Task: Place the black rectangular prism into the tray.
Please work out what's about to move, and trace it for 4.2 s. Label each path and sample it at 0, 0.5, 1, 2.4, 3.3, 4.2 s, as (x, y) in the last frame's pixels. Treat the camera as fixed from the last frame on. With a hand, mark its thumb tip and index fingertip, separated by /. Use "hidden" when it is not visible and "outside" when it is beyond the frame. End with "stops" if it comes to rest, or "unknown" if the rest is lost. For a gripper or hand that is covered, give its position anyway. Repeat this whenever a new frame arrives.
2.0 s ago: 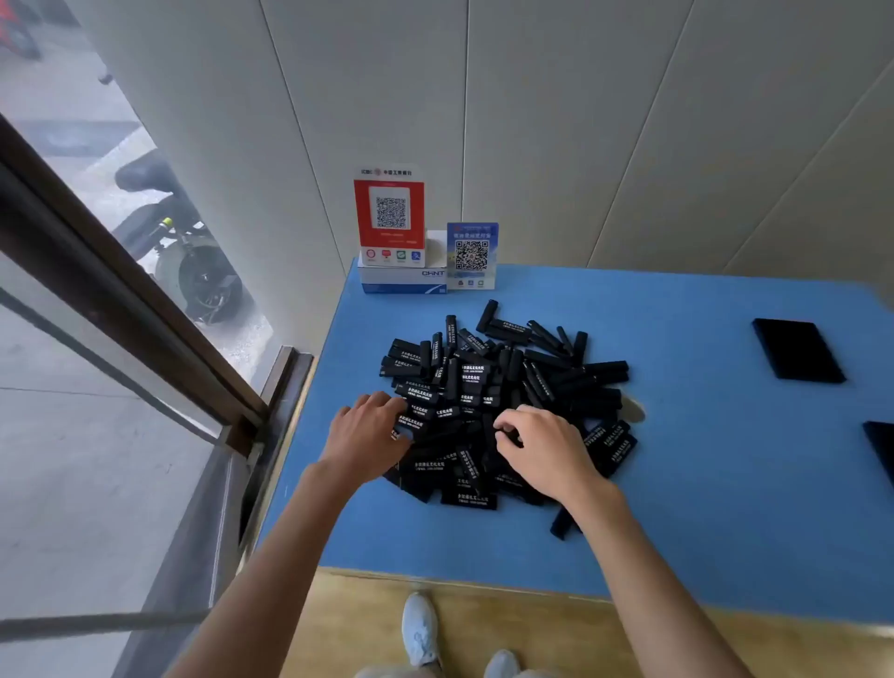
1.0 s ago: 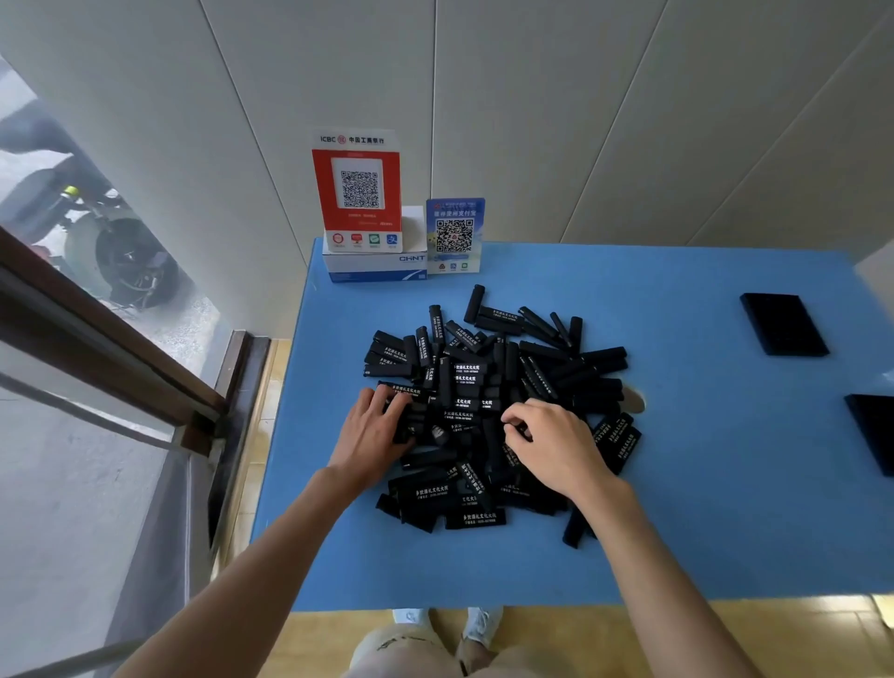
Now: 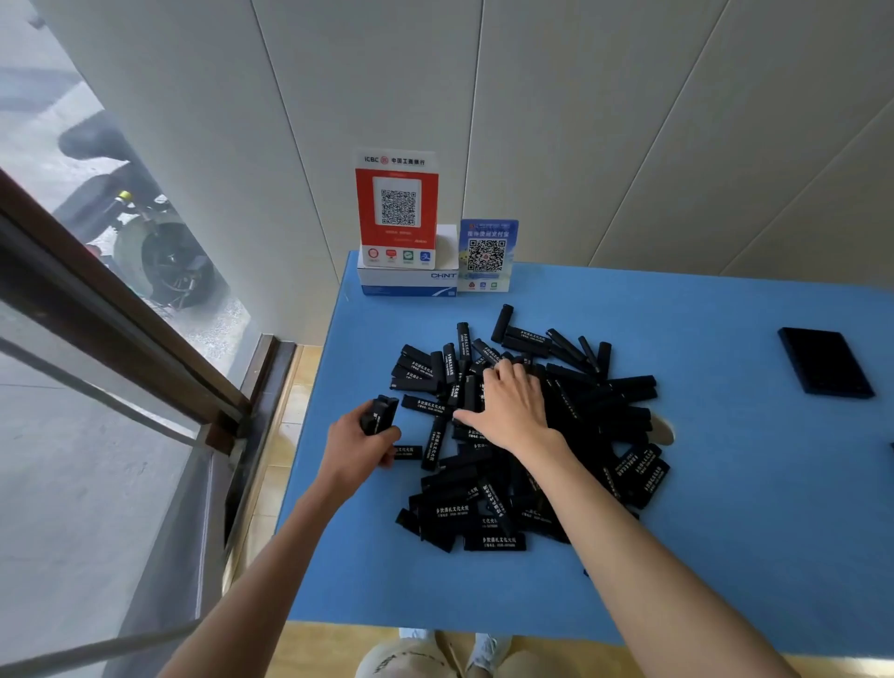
bunch of black lighters: (379, 415) (374, 415) (380, 415) (455, 402) outside outside
bunch of black lighters: (478, 390) (484, 383) (488, 384) (608, 412) outside outside
left hand: (392, 436)/(392, 422) (388, 432)/(387, 414) (395, 432)/(394, 417) (476, 421)/(475, 417) outside outside
right hand: (453, 406)/(490, 372) (477, 405)/(498, 376) (485, 394)/(492, 377) (576, 396)/(586, 421) outside outside

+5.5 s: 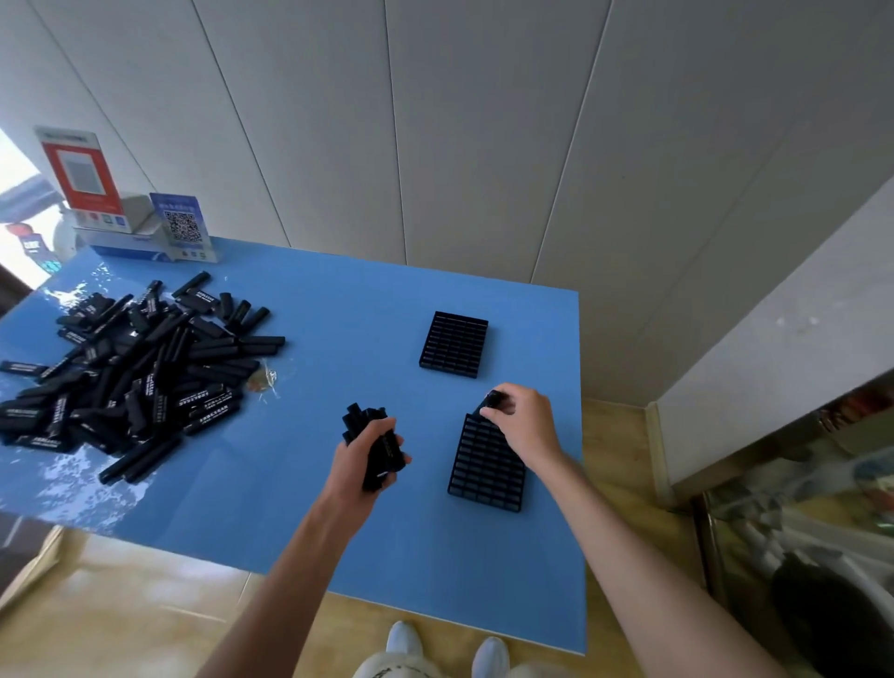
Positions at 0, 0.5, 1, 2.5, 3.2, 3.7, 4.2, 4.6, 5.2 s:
bunch of black lighters: (373, 443) (385, 441) (401, 437) (398, 434) (427, 424) (430, 432) (412, 435) (417, 439) (443, 424)
black rectangular lighter: (490, 404) (475, 406) stops
black rectangular lighter: hidden hidden hidden hidden (457, 426) (499, 416) (505, 409) (501, 411) hidden
black rectangular lighter: hidden hidden hidden hidden hidden hidden hidden (436, 422) (469, 410)
left hand: (397, 423)/(396, 430) (412, 427)/(413, 429) (432, 434)/(424, 427) (421, 423)/(420, 422) (469, 437)/(451, 434) (458, 431)/(450, 439) (439, 425)/(435, 430) (435, 433)/(436, 436) (473, 427)/(468, 431)
right hand: (482, 413)/(487, 409) (469, 414)/(471, 409) (476, 391)/(475, 379) (484, 409)/(483, 410) (464, 422)/(465, 421) (497, 409)/(501, 413) (501, 415)/(504, 413) (496, 420)/(499, 412) (478, 412)/(477, 418)

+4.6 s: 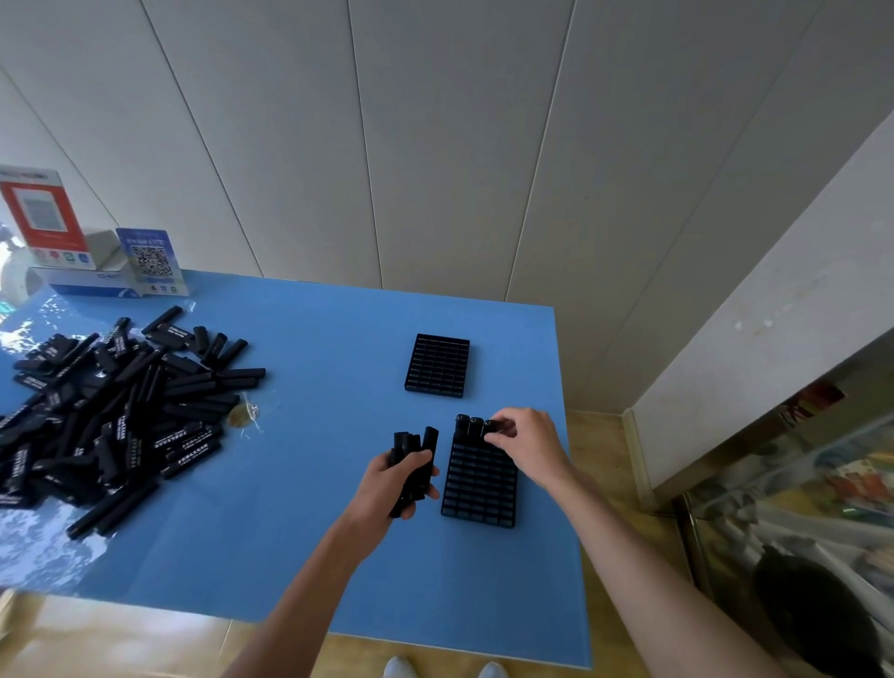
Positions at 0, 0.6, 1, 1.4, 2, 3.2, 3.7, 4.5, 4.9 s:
bunch of black lighters: (411, 464) (436, 446) (431, 446) (401, 453) (399, 460) (403, 458) (425, 457) (430, 436) (411, 446)
black rectangular lighter: (429, 445) (461, 431) (465, 425) (502, 424) stops
black rectangular lighter: hidden hidden hidden hidden hidden hidden hidden (470, 430) (503, 424)
left hand: (429, 456)/(429, 459) (466, 447)/(460, 452) (463, 441)/(460, 442) (430, 451)/(429, 451) (427, 462)/(424, 457) (424, 456)/(422, 452) (445, 449)/(436, 462) (461, 424)/(460, 436) (442, 432)/(437, 445)
right hand: (486, 438)/(488, 430) (470, 432)/(469, 438) (474, 446)/(476, 442) (508, 428)/(509, 424) (513, 429)/(511, 436) (505, 430)/(508, 430) (507, 431)/(512, 415) (488, 444)/(484, 441) (508, 418)/(509, 418)

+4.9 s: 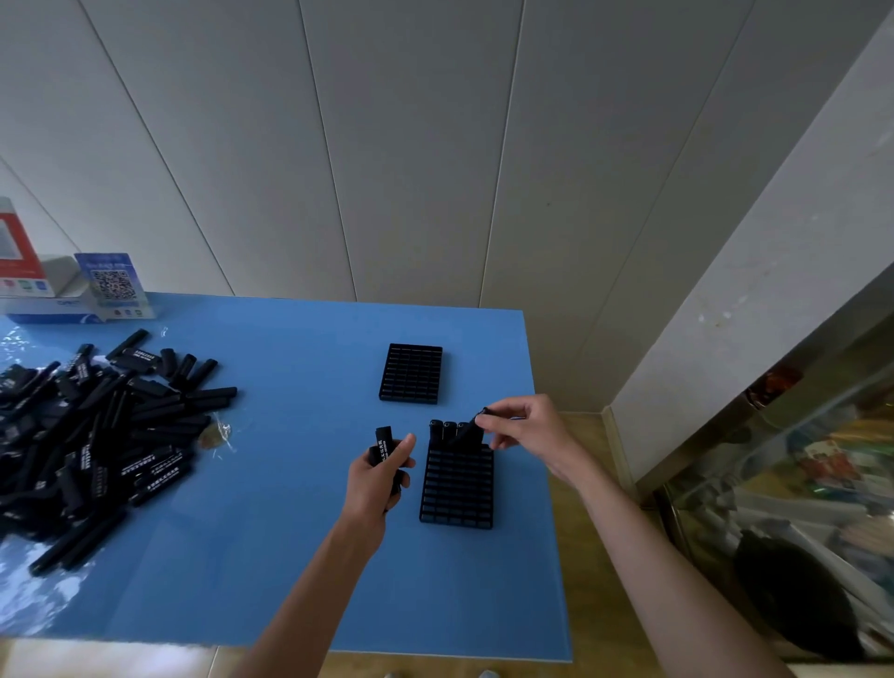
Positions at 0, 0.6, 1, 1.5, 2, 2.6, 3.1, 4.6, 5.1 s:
bunch of black lighters: (384, 454) (382, 457) (388, 458) (397, 455) (399, 458) (373, 465) (352, 474) (363, 471) hidden
black rectangular lighter: (474, 426) (495, 434) (492, 430) (487, 422) stops
black rectangular lighter: hidden hidden hidden (404, 447) (426, 451) (433, 429) (428, 436) (428, 441) (429, 431)
black rectangular lighter: hidden hidden hidden hidden hidden hidden hidden (384, 459) (425, 462)
left hand: (414, 438)/(410, 452) (406, 451)/(404, 456) (399, 443)/(409, 455) (404, 443)/(412, 449) (423, 442)/(425, 460) (397, 444)/(404, 462) (378, 462)/(383, 474) (384, 465)/(386, 467) (410, 447)/(415, 462)
right hand: (478, 420)/(480, 420) (500, 430)/(503, 429) (491, 434)/(490, 427) (483, 438)/(485, 420) (436, 454)/(423, 434) (441, 445)/(442, 439) (425, 455)/(439, 445) (436, 439)/(441, 448) (436, 466)/(432, 457)

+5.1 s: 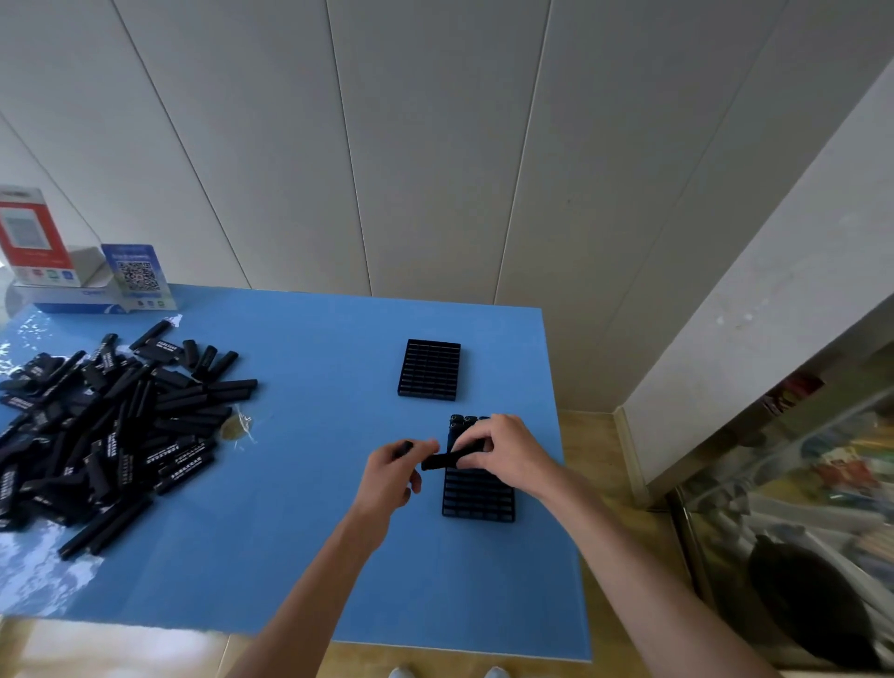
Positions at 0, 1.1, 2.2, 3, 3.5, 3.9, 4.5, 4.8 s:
black rectangular lighter: (447, 459) (476, 438) (473, 430) (474, 429) (474, 427) (475, 423) (476, 416) (475, 415)
black rectangular lighter: (405, 453) (386, 472) (388, 472) (388, 474) (389, 475) stops
left hand: (433, 442)/(437, 458) (385, 456)/(402, 462) (392, 457)/(411, 463) (391, 460)/(411, 468) (392, 459)/(412, 467) (389, 461)/(408, 470) (394, 461)/(413, 468) (397, 462)/(417, 469)
right hand: (458, 462)/(453, 453) (476, 446)/(480, 457) (473, 437)/(481, 454) (474, 434)/(486, 449) (481, 434)/(482, 451) (474, 431)/(488, 450) (474, 418)/(473, 403) (477, 418)/(476, 408)

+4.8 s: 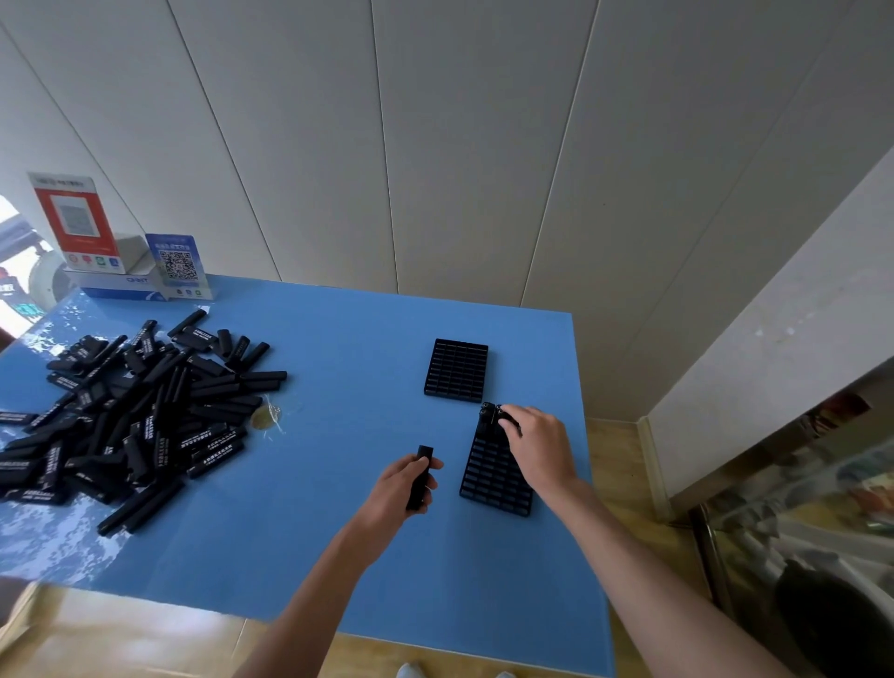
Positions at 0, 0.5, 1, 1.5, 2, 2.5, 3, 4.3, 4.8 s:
black rectangular lighter: (419, 478) (421, 479) (426, 480) (444, 474) (474, 464) (520, 434) (524, 433) hidden hidden
left hand: (423, 462)/(442, 470) (424, 464)/(444, 472) (430, 463)/(449, 473) (444, 472)/(459, 462) (473, 454)/(478, 459) (461, 442)/(461, 424) (448, 448)/(443, 421) (455, 427)/(452, 406) (399, 459)/(398, 436)
right hand: (504, 422)/(503, 411) (500, 425)/(505, 416) (480, 475)/(481, 463) (486, 472)/(481, 469) (472, 472)/(468, 450) (513, 446)/(519, 435) (518, 438)/(520, 436) (503, 405)/(499, 398) (452, 429)/(445, 411)

